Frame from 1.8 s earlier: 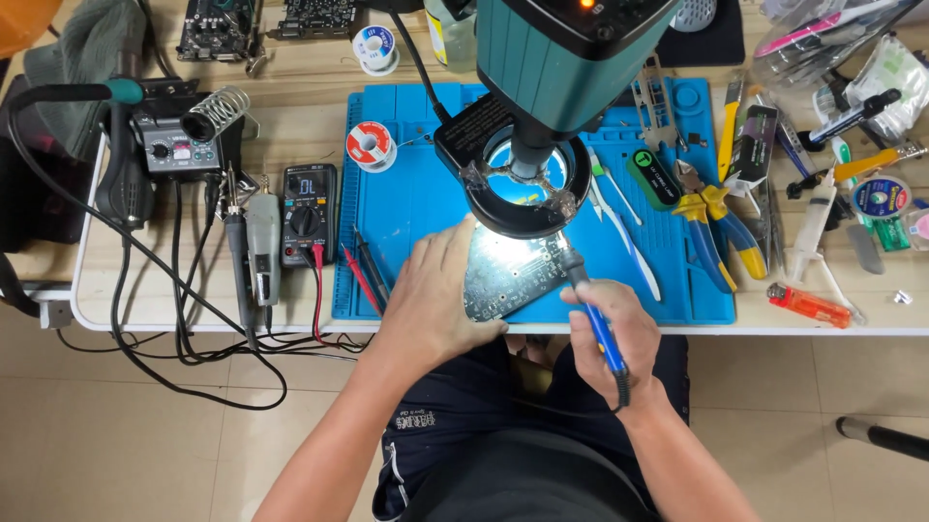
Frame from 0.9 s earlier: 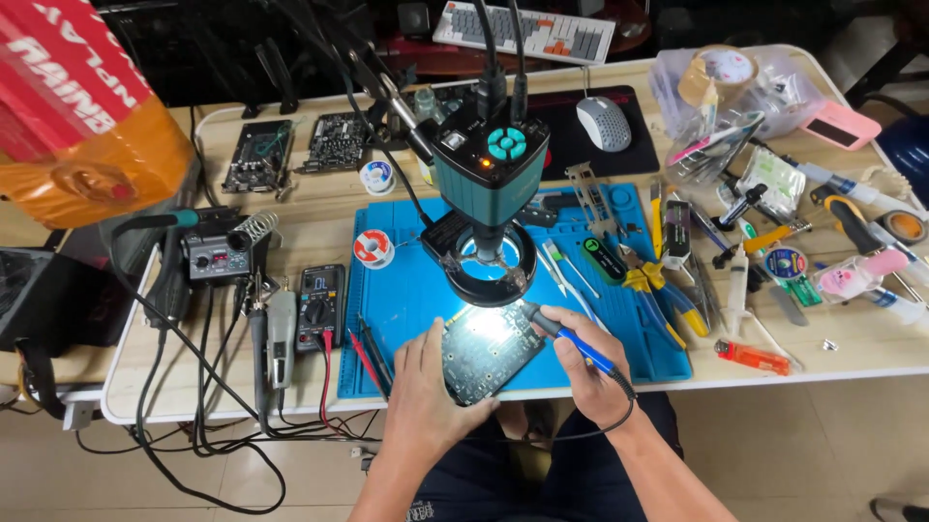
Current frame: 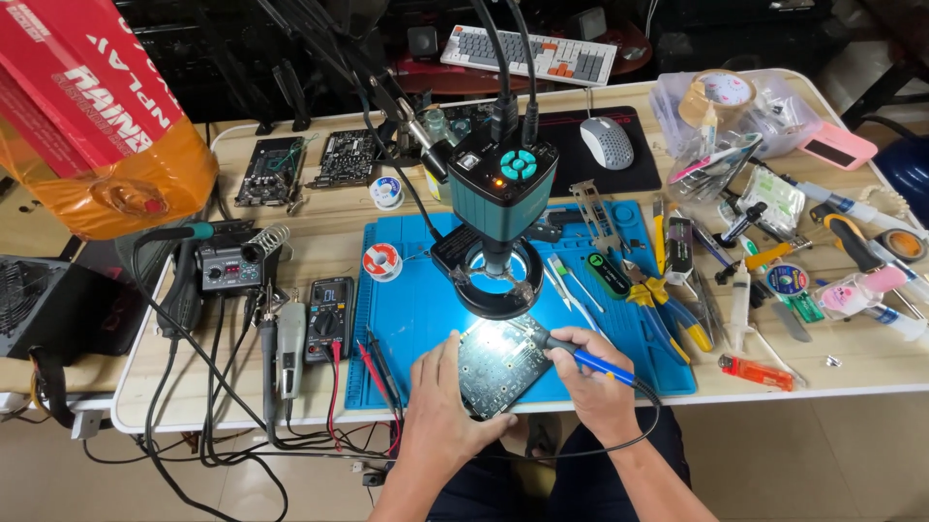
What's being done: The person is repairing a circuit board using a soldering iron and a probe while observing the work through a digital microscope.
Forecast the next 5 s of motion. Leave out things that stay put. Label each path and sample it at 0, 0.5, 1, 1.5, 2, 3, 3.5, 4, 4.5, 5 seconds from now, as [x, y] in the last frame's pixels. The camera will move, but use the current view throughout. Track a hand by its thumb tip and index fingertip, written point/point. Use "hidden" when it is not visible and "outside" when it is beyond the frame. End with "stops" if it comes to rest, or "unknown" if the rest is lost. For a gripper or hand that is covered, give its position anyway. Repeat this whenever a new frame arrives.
blue-handled soldering iron: [589, 360] [593, 361] [594, 357] [596, 358] [595, 350] [588, 334] stops
red and white solder wire spool: [382, 262] [382, 262] [400, 283] [419, 305] [439, 326] [435, 319] stops
left hand: [512, 419]/[452, 335] [408, 335]/[387, 308] [406, 271]/[402, 248] [402, 267]/[398, 272] [457, 322]/[456, 328] [458, 312]/[463, 310] stops
right hand: [553, 349]/[552, 337] [556, 346]/[555, 340] [562, 341]/[560, 337] [562, 343]/[560, 337] [560, 336]/[555, 330] [554, 320]/[548, 313] stops

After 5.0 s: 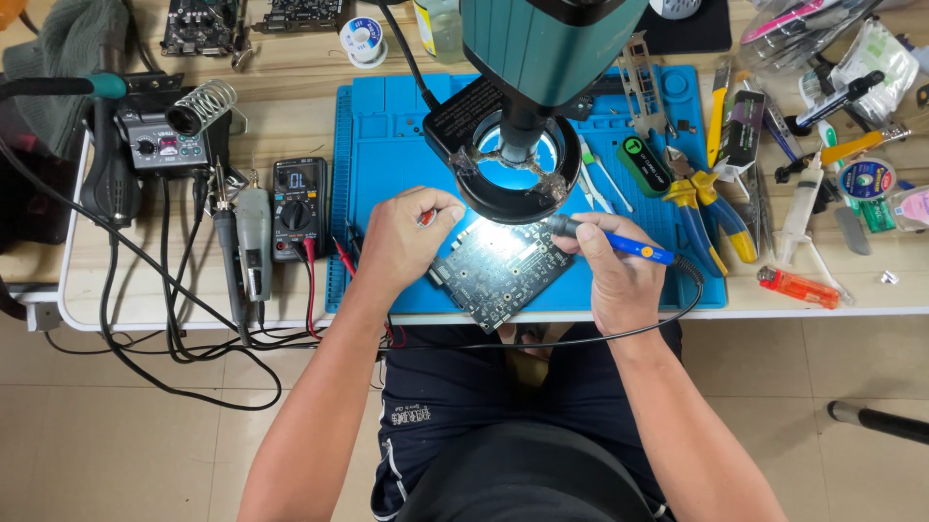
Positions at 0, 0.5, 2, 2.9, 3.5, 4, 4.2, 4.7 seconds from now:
red and white solder wire spool: [427, 216] [443, 231] [457, 229] stops
left hand: [457, 209]/[462, 208] [463, 225]/[460, 235] [469, 222]/[457, 242] stops

